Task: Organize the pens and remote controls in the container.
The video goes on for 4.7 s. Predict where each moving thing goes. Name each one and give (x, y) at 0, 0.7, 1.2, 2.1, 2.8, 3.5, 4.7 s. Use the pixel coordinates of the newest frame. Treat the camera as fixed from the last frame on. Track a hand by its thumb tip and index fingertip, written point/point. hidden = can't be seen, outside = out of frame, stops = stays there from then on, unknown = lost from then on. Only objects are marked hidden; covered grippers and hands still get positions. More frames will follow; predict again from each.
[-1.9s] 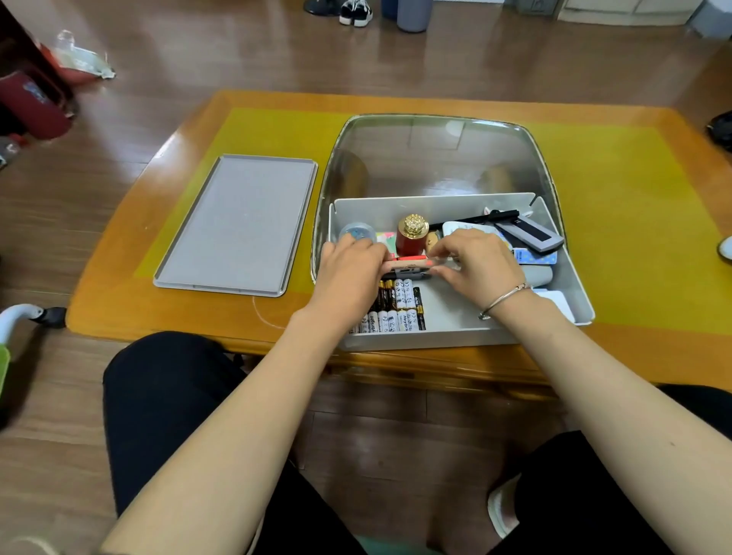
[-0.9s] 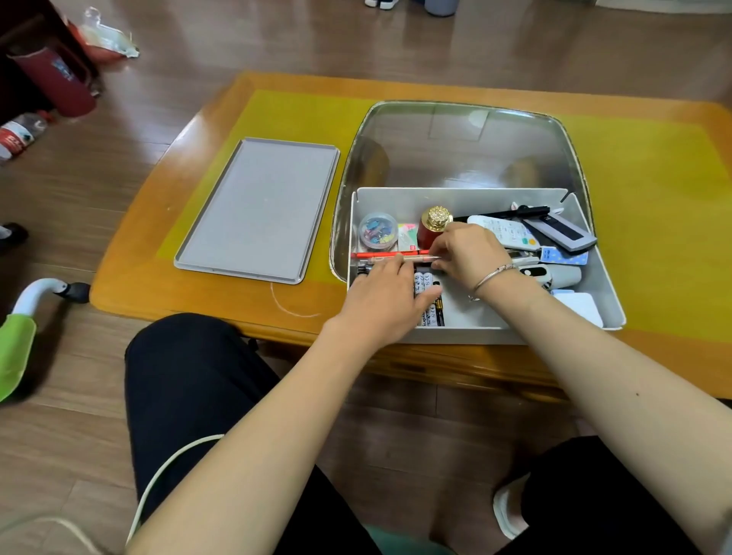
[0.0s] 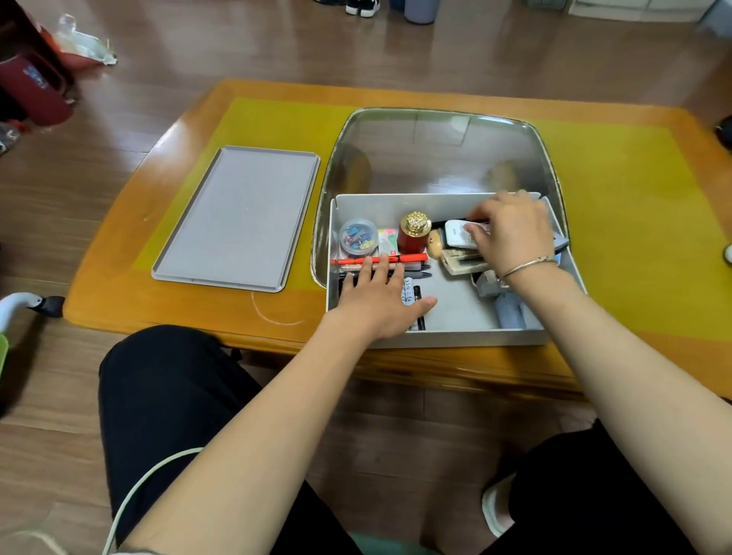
black pen: (457, 222) (486, 216) (460, 245) (409, 275) (379, 279) (417, 275) (417, 275)
white remote control: (469, 235) (469, 235) (469, 235) (469, 235) (469, 235) (469, 235) (489, 235)
black and grey BENTE device: (558, 241) (558, 241) (558, 241) (558, 241) (558, 241) (524, 235) (565, 225)
left hand: (431, 297)/(400, 259) (424, 299)/(398, 257) (401, 254)/(388, 227) (410, 274)/(391, 237) (436, 304)/(397, 272) (437, 292)/(401, 257) (469, 245)/(462, 216)
right hand: (470, 222)/(475, 215) (508, 218)/(507, 210) (481, 239)/(477, 228) (426, 258)/(427, 256) (417, 265)/(414, 260) (501, 232)/(501, 221) (541, 239)/(558, 225)

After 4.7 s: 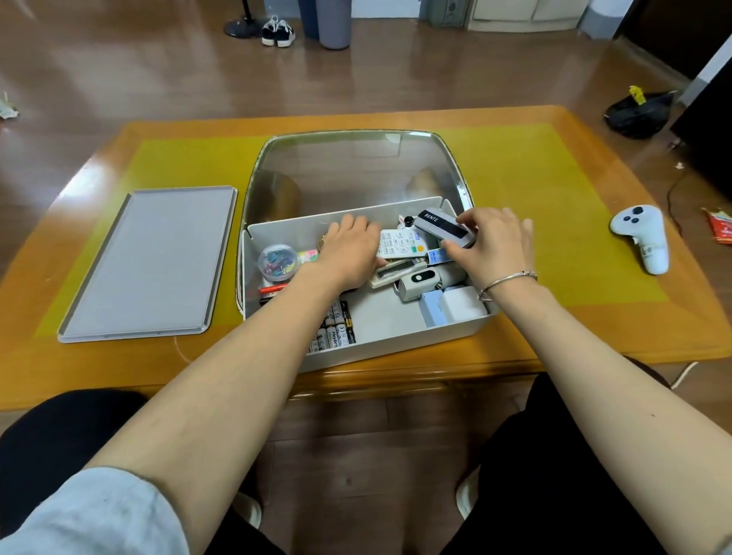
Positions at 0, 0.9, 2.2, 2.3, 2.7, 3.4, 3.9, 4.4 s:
white remote control: (392, 244) (302, 222) (314, 275) (316, 279) (326, 305) (315, 293) (305, 296) (295, 299)
black and grey BENTE device: (445, 227) (367, 255) (271, 314) stops
beige remote control: (396, 272) (396, 272) (385, 271) (380, 267) hidden hidden (389, 270) (395, 264)
left hand: (386, 255)/(376, 228) (285, 249)/(263, 216) (291, 295)/(278, 258) (292, 296)/(282, 260) (306, 330)/(297, 282) (318, 317)/(305, 265) (329, 288)/(316, 272) (400, 289)/(370, 259)
right hand: (444, 239)/(457, 225) (383, 269)/(388, 249) (381, 263)/(375, 225) (363, 285)/(351, 241) (366, 317)/(358, 280) (332, 278)/(304, 255) (406, 247)/(403, 241) (415, 294)/(415, 261)

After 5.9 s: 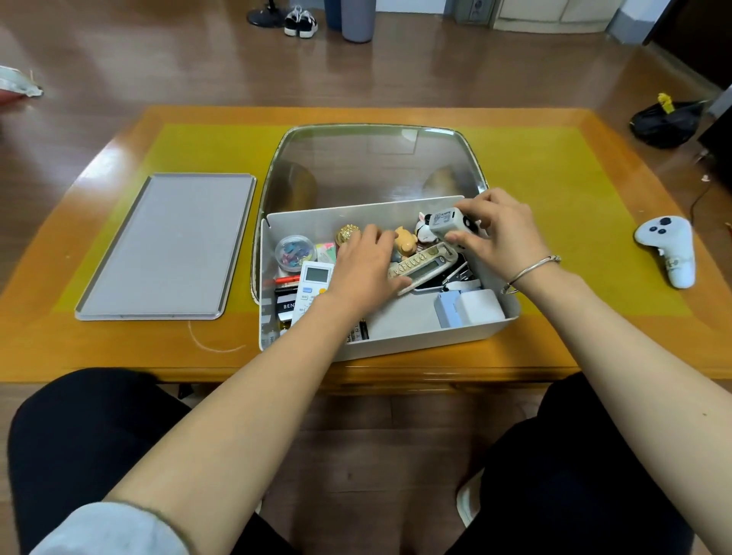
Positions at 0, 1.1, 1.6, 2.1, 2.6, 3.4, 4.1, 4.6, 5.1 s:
white remote control: (311, 292) (318, 304) (383, 292) (402, 303) stops
beige remote control: (421, 267) (406, 273) (421, 264) (430, 260) (426, 263) (407, 245) (359, 293) (373, 304) (370, 306)
grey mini fan: (454, 223) (432, 232) stops
left hand: (411, 276)/(395, 236) (334, 308)/(317, 259) (395, 278)/(379, 252) (409, 320)/(401, 272) (401, 323)/(396, 270) (370, 239)/(379, 239) (370, 293)/(352, 273) (375, 305)/(358, 275) (372, 309)/(358, 275)
right hand: (445, 235)/(450, 208) (399, 275)/(393, 251) (430, 272)/(407, 254) (440, 268)/(414, 250) (435, 270)/(410, 252) (426, 252)/(417, 232) (407, 285)/(398, 277) (404, 310)/(396, 283) (410, 316)/(395, 285)

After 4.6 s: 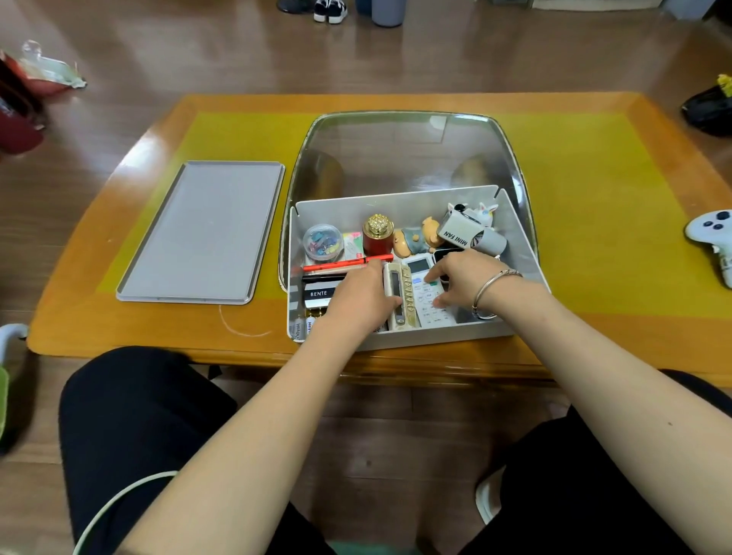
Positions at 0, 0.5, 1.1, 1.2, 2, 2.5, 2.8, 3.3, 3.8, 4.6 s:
black and grey BENTE device: (326, 293) (326, 293) (338, 293) (339, 293) (342, 290) (398, 257) (407, 252) (419, 241) (424, 238) (424, 290)
small blue dotted box: hidden hidden hidden hidden hidden hidden hidden (489, 265) (488, 255) (460, 306)
left hand: (401, 296)/(384, 266) (397, 300)/(383, 266) (347, 303)/(345, 269) (346, 302)/(346, 265) (349, 305)/(345, 274) (399, 276)/(393, 258) (409, 277)/(399, 253) (413, 269)/(405, 248) (417, 260)/(408, 248) (406, 308)/(419, 304)
right hand: (430, 303)/(422, 275) (436, 309)/(422, 276) (441, 275)/(429, 264) (453, 256)/(441, 251) (475, 246)/(480, 220) (504, 254)/(481, 254) (497, 254)/(480, 253) (494, 272)/(479, 257) (492, 264)/(488, 249) (433, 276)/(450, 280)

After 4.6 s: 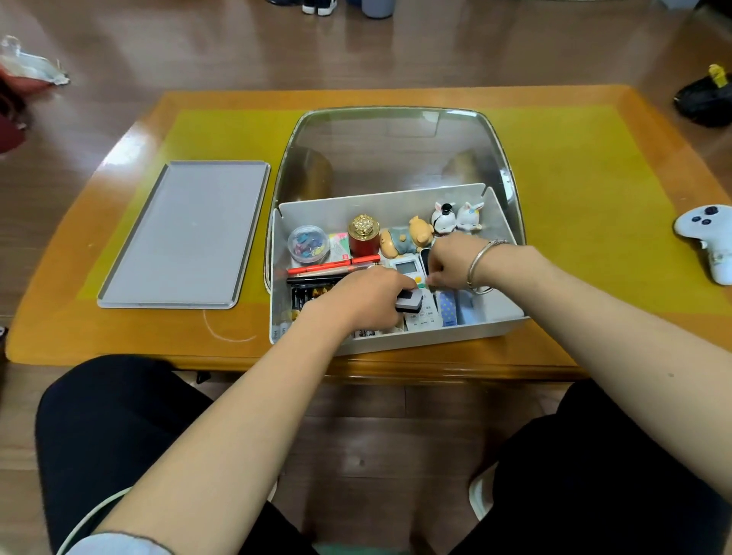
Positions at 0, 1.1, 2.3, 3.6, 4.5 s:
black and grey BENTE device: (400, 300) (392, 259) (429, 273) (462, 276) (453, 282)
left hand: (393, 310)/(405, 306) (392, 277)/(393, 258) (431, 292)/(431, 266) (441, 276)/(438, 263) (249, 249)/(227, 227)
right hand: (421, 277)/(438, 280) (472, 251)/(464, 224) (479, 248)/(469, 232) (484, 269)/(474, 260) (452, 254)/(454, 224)

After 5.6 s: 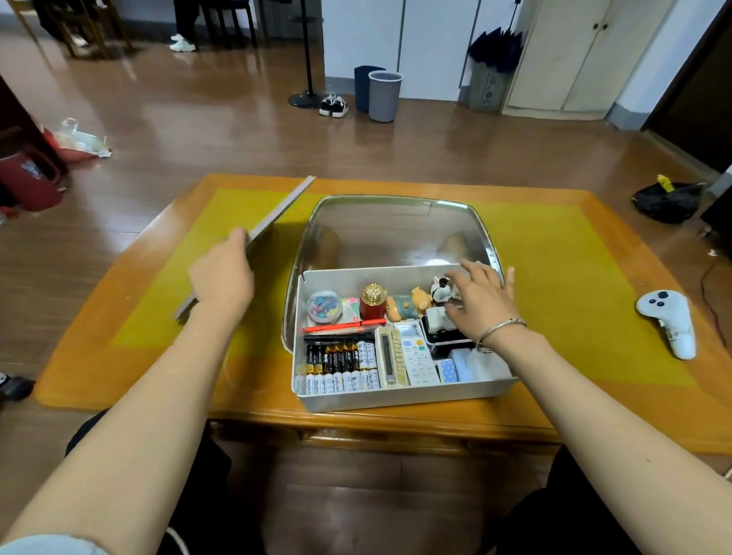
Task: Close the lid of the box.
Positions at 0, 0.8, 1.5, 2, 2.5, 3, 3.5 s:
grey box lid: (246, 246) (434, 248) (401, 319) (402, 322) stops
left hand: (231, 266)/(242, 244) (367, 181)/(375, 183) (308, 284)/(286, 290) (309, 288)/(292, 294) (323, 304)/(294, 292) (311, 299)/(287, 298) (327, 306)/(303, 284)
right hand: (448, 301)/(445, 270) (547, 213)/(539, 246) (489, 296)/(497, 308) (495, 297)/(498, 297) (491, 315)/(502, 305) (495, 308)/(501, 314) (490, 314)/(501, 297)

